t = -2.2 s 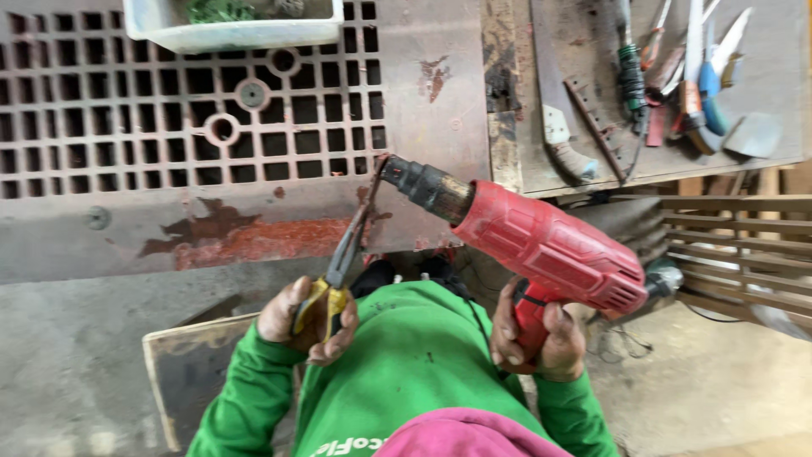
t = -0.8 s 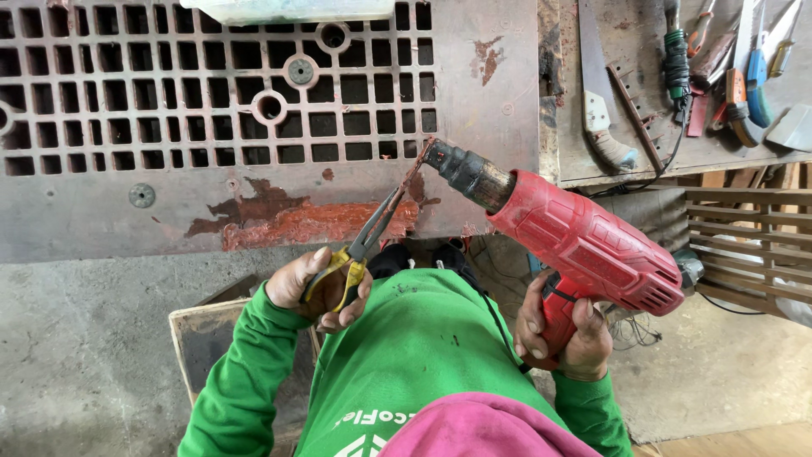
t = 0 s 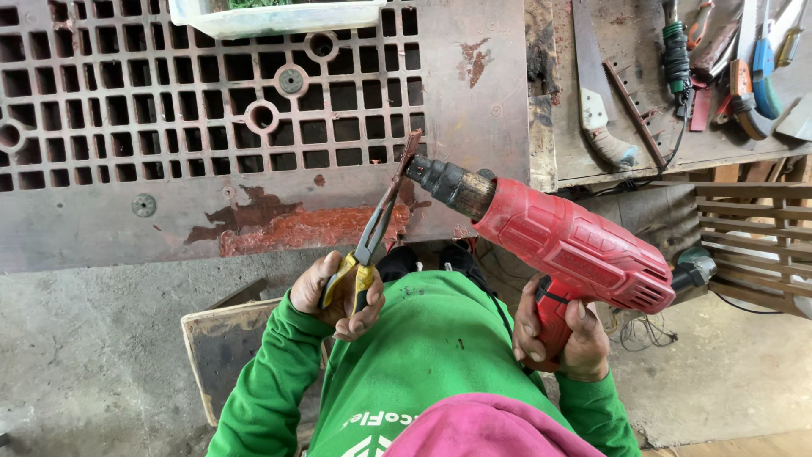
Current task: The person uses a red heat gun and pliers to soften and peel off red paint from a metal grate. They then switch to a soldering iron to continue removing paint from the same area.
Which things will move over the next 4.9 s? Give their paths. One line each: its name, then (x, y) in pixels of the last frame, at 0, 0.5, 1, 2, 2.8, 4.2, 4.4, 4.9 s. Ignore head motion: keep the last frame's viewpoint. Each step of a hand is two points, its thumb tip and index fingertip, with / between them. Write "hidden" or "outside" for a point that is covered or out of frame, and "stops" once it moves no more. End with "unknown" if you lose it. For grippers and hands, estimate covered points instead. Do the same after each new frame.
red heat gun: (562, 241) (571, 236) (578, 230) (577, 223) (576, 218) (573, 216) (571, 215) (558, 217)
small red plastic strip: (407, 155) (410, 153) (410, 153) (410, 160) (409, 158) (407, 157) (403, 151) (396, 142)
right hand: (584, 308)/(534, 282) (594, 303)/(536, 280) (599, 303)/(543, 275) (602, 291)/(544, 270) (602, 286)/(544, 264) (601, 282)/(542, 263) (597, 281)/(540, 261) (587, 280)/(532, 258)

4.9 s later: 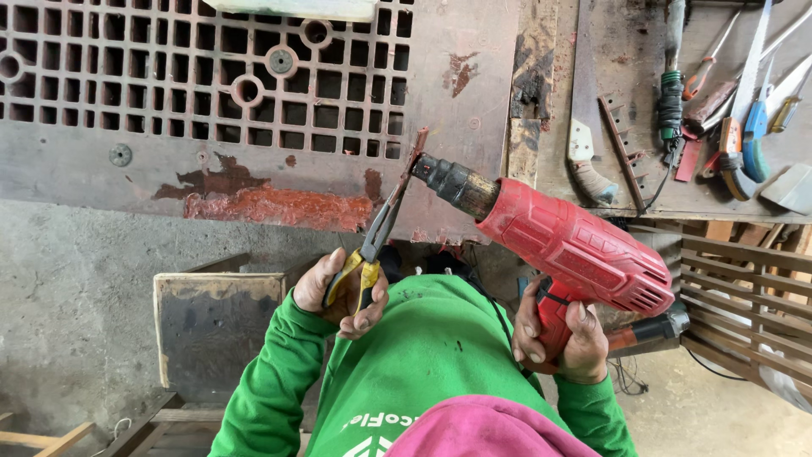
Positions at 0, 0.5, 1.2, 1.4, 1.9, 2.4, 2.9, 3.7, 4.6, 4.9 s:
red heat gun: (563, 242) (570, 239) (572, 236) (575, 236) (576, 235) (573, 235) (572, 235) (580, 237) (571, 241) (569, 233)
small red plastic strip: (416, 152) (420, 148) (420, 151) (420, 159) (420, 160) (416, 161) (414, 163) (415, 170) (418, 164) (415, 157)
right hand: (584, 307)/(534, 280) (591, 305)/(540, 280) (593, 303)/(541, 276) (595, 304)/(542, 275) (596, 303)/(544, 276) (596, 301)/(541, 278) (593, 301)/(541, 275) (601, 304)/(550, 270) (595, 304)/(544, 278) (592, 296)/(542, 273)

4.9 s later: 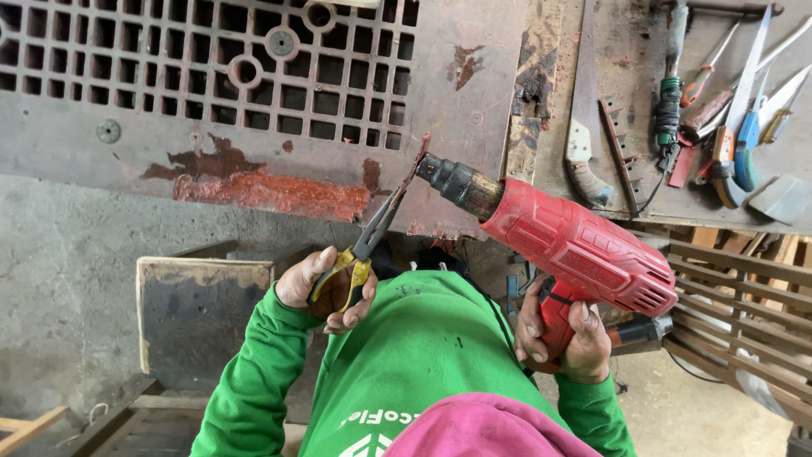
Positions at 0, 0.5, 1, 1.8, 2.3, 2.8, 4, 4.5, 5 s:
red heat gun: (567, 242) (546, 232) (528, 254) (538, 258) (543, 244) (540, 234) (535, 223) (528, 222) (519, 214)
yellow-handled needle-nose pliers: (360, 251) (340, 280) (350, 285) (369, 296) (380, 297) (382, 296) (368, 292) (370, 289) (362, 285)
small red plastic strip: (419, 157) (374, 191) (380, 213) (391, 219) (391, 218) (390, 213) (379, 207) (376, 202) (365, 196)
left hand: (326, 244)/(366, 294) (305, 282)/(358, 316) (318, 290)/(364, 324) (337, 300)/(384, 333) (352, 303)/(398, 336) (353, 302)/(402, 332) (339, 309)/(388, 318) (340, 303)/(393, 321) (335, 298)/(389, 314)
right hand: (587, 306)/(538, 281) (576, 293)/(526, 271) (554, 313)/(510, 297) (564, 316)/(518, 304) (573, 299)/(526, 283) (571, 286)/(528, 280) (572, 269)/(527, 270) (567, 272)/(523, 272) (561, 261)/(514, 263)

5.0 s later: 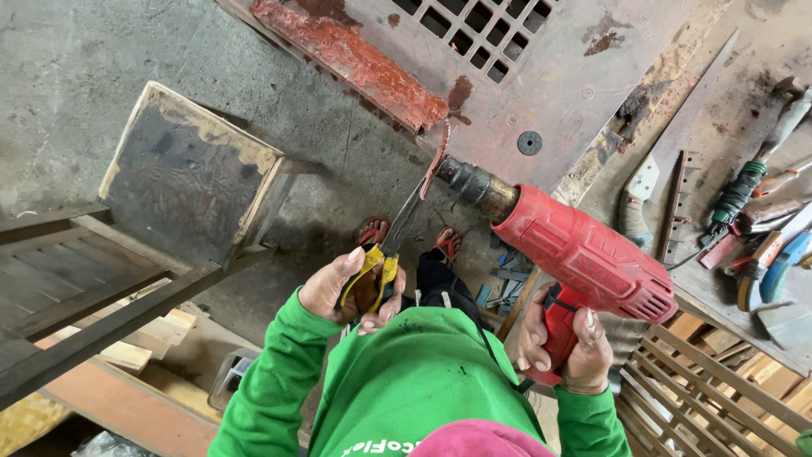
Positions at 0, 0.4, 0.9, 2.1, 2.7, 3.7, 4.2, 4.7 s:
red heat gun: (574, 251) (576, 229) (561, 225) (588, 284) (569, 303) stops
yellow-handled needle-nose pliers: (388, 248) (378, 229) (378, 236) (398, 224) (401, 229) stops
small red plastic strip: (435, 160) (428, 143) (411, 148) (475, 162) (473, 172) (471, 187) (474, 174) (473, 174)
left hand: (357, 248)/(399, 287) (345, 237)/(393, 264) (350, 249)/(401, 260) (389, 246)/(387, 229) (397, 259)/(379, 227) stops
right hand: (597, 317)/(540, 294) (601, 299)/(543, 276) (587, 286)/(531, 272) (585, 346)/(547, 316) (550, 358)/(540, 320) (540, 356)/(535, 321) stops

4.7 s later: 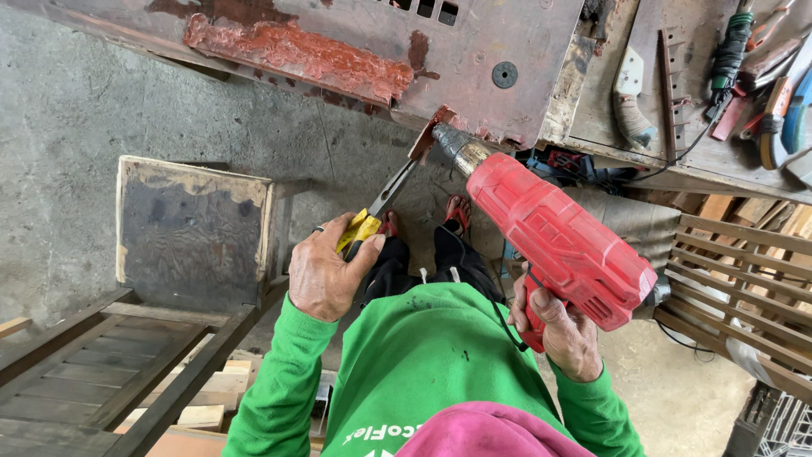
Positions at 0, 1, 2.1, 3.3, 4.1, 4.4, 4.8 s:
red heat gun: (553, 236) (552, 233) (540, 221) (554, 214) (555, 223) (574, 231) (674, 213)
yellow-handled needle-nose pliers: (374, 211) (373, 207) (361, 214) (362, 217) (363, 221) (369, 222) (426, 228)
small red plastic strip: (426, 135) (426, 132) (405, 133) (409, 136) (408, 137) (418, 140) (453, 133)
left hand: (379, 240)/(352, 216) (378, 238)/(349, 214) (374, 243)/(336, 222) (373, 246)/(333, 224) (375, 248)/(338, 226) (377, 254)/(345, 229) (432, 250)/(420, 234)
right hand: (541, 296)/(529, 263) (540, 294)/(528, 261) (542, 281)/(523, 259) (556, 277)/(534, 252) (553, 283)/(531, 266) (569, 293)/(542, 259) (679, 288)/(615, 255)

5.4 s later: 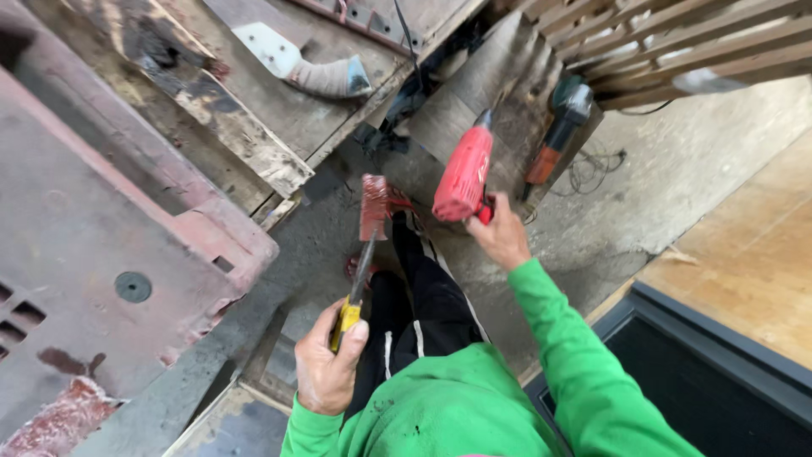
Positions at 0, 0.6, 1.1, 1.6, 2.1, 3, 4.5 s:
red heat gun: (467, 174) (484, 166) (489, 172) stops
yellow-handled needle-nose pliers: (354, 298) (408, 244) (405, 233) (310, 278) (196, 372) (63, 432) outside
small red plastic strip: (373, 207) (442, 183) (440, 164) (322, 183) (204, 267) outside outside
soldering iron with green and black handle: (16, 162) (16, 162) (16, 162) outside (191, 87) outside outside
left hand: (358, 328)/(351, 304) (416, 261)/(401, 248) (411, 251)/(399, 239) (316, 303)/(316, 279) (195, 413)/(209, 367) outside/(87, 418) outside/(31, 399)
right hand: (463, 214)/(485, 193) (464, 192)/(486, 182) (489, 187)/(522, 166) outside unknown

